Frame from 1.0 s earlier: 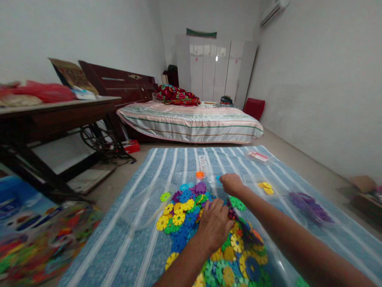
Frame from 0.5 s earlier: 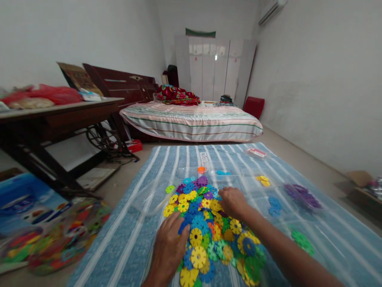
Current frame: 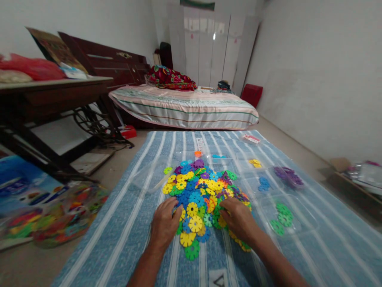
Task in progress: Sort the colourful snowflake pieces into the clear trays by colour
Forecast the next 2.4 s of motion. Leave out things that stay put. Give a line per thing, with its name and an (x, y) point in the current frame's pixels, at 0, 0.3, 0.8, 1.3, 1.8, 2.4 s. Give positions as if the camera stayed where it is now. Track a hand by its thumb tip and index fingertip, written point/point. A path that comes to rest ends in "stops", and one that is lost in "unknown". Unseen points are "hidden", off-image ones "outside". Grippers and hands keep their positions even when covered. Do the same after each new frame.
purple snowflake piece: hidden hidden hidden (235, 196) (292, 164) (285, 169)
right hand: (223, 211)/(222, 214) (229, 217)/(227, 223) (230, 209)/(226, 209) (238, 207)/(233, 208) (291, 165)/(293, 166) (284, 178)/(286, 182)

